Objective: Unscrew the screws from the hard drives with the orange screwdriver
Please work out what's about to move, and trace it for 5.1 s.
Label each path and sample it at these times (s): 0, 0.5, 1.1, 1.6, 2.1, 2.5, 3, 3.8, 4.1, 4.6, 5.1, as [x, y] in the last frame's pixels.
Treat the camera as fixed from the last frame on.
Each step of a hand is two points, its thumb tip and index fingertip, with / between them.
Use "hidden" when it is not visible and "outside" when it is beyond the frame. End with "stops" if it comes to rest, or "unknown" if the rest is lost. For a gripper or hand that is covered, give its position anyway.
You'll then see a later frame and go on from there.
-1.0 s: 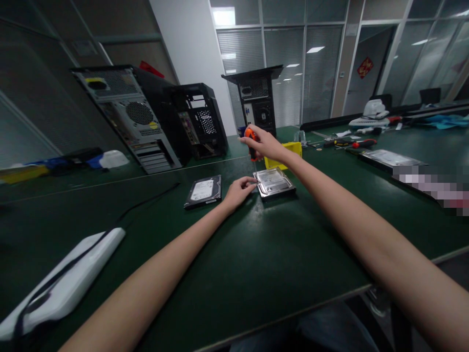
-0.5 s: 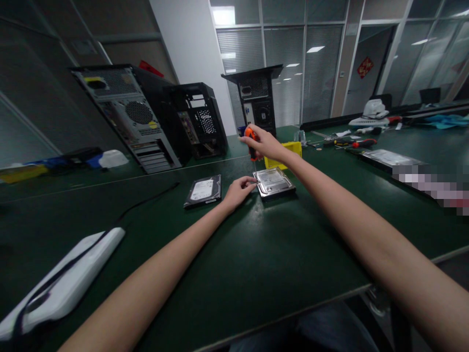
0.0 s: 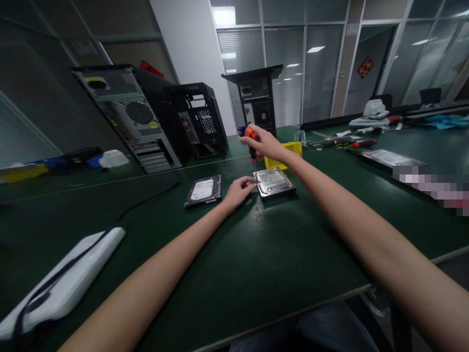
right hand: [239, 138]/[249, 141] [241, 138]/[244, 137] [247, 129]/[246, 138] [243, 132]/[246, 137] [240, 135]/[249, 140] [240, 136]/[251, 140] [240, 135]/[252, 139] stops

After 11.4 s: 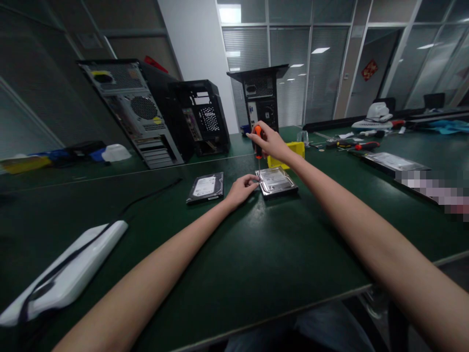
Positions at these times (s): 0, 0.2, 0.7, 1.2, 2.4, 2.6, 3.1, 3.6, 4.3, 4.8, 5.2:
right hand: [248, 135]/[252, 136] [248, 135]/[252, 136] [249, 134]/[253, 136] [249, 136]/[253, 135] [250, 136]/[254, 135] [250, 136]/[255, 135] [250, 138]/[252, 125] [250, 138]/[258, 127] stops

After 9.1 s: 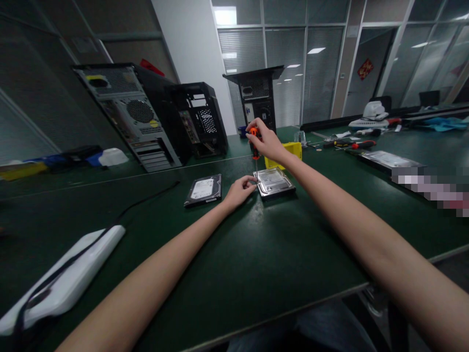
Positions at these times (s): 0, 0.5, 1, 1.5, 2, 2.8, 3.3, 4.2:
right hand: [249, 137]/[246, 130] [250, 136]/[249, 130] [247, 136]/[245, 129] [246, 137]/[242, 131] [241, 140]/[242, 131] [245, 137]/[240, 134] [240, 139]/[243, 135] [245, 135]/[242, 136]

